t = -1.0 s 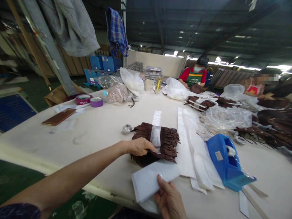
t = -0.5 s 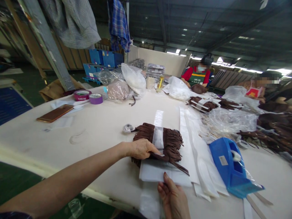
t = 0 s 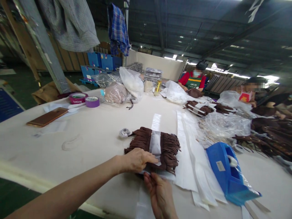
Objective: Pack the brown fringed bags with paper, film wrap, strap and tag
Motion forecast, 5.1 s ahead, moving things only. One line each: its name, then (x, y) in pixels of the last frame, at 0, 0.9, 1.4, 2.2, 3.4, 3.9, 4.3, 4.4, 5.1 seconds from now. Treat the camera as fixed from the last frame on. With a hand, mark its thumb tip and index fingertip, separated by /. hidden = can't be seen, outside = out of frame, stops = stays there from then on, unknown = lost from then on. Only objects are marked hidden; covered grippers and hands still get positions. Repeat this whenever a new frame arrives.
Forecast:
left hand: (145, 163)/(158, 164) (150, 177)/(155, 171) (151, 178)/(157, 176) (148, 181)/(157, 176) (144, 182)/(156, 175) (146, 181)/(155, 174) (151, 178)/(153, 179) (155, 178)/(152, 178) (155, 178)/(159, 173)
right hand: (150, 172)/(155, 172) (160, 177)/(153, 166) (164, 201)/(157, 189) (157, 200)/(154, 206) (159, 194)/(157, 199) (157, 191)/(150, 184) (157, 199)/(148, 199) (157, 199)/(148, 200) (159, 209)/(150, 205)

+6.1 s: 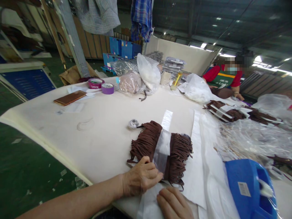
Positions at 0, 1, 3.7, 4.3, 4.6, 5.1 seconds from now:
left hand: (157, 180)/(163, 176) (157, 175)/(161, 168) stops

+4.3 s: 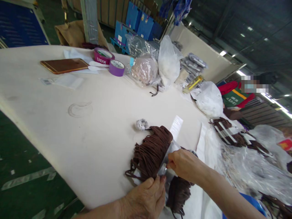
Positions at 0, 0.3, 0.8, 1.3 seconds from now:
brown fringed bag: (162, 164) (161, 165) (162, 168) (168, 166)
translucent film band: (168, 157) (167, 158) (171, 162) (172, 163)
right hand: (169, 163)/(171, 167) (170, 165)/(172, 161) (184, 162)/(178, 159) (174, 195)/(165, 186)

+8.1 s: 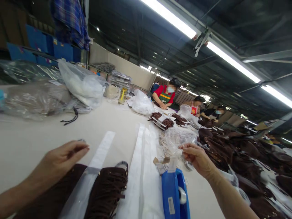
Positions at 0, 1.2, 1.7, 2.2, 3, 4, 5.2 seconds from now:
hang tag with string: (166, 164) hidden hidden outside outside outside hidden
right hand: (183, 149)/(184, 149) outside outside outside outside outside outside

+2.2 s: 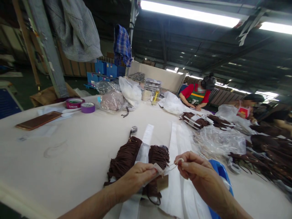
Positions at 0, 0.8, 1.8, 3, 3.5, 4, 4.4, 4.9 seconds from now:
brown fringed bag: (138, 166) (138, 166) (138, 166) (138, 166) (138, 166) (138, 166) (135, 161) (133, 161)
hang tag with string: (159, 176) (145, 177) (148, 170) (163, 210) (153, 188) (144, 156) (140, 142) (138, 143)
left hand: (161, 170)/(165, 181) (155, 173)/(145, 174) unknown
right hand: (182, 164)/(181, 164) (186, 167)/(186, 167) (191, 167)/(191, 166) (191, 173)/(192, 177) (162, 163)/(162, 160) (142, 141)/(143, 148) (135, 129)/(136, 134) (132, 134)/(133, 139)

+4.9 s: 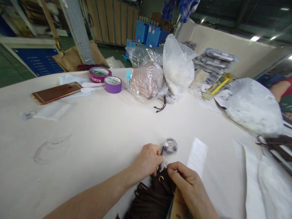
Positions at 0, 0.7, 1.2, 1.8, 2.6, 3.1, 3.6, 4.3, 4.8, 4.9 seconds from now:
brown fringed bag: (155, 200) (162, 200) (166, 205) (165, 208) (165, 209) (165, 210) (165, 210) (168, 206) stops
hang tag with string: (180, 207) (185, 205) (190, 210) (190, 213) hidden hidden hidden hidden hidden hidden
left hand: (158, 162)/(161, 162) (165, 172)/(168, 174) (164, 167)/(167, 166) stops
right hand: (168, 168)/(167, 178) (173, 169)/(171, 180) (176, 177)/(177, 187) (176, 181)/(179, 186) (177, 183)/(176, 187) (172, 181)/(173, 186) (168, 180)/(171, 187) (172, 177)/(171, 184) (173, 175)/(173, 181) (173, 176)/(174, 184)

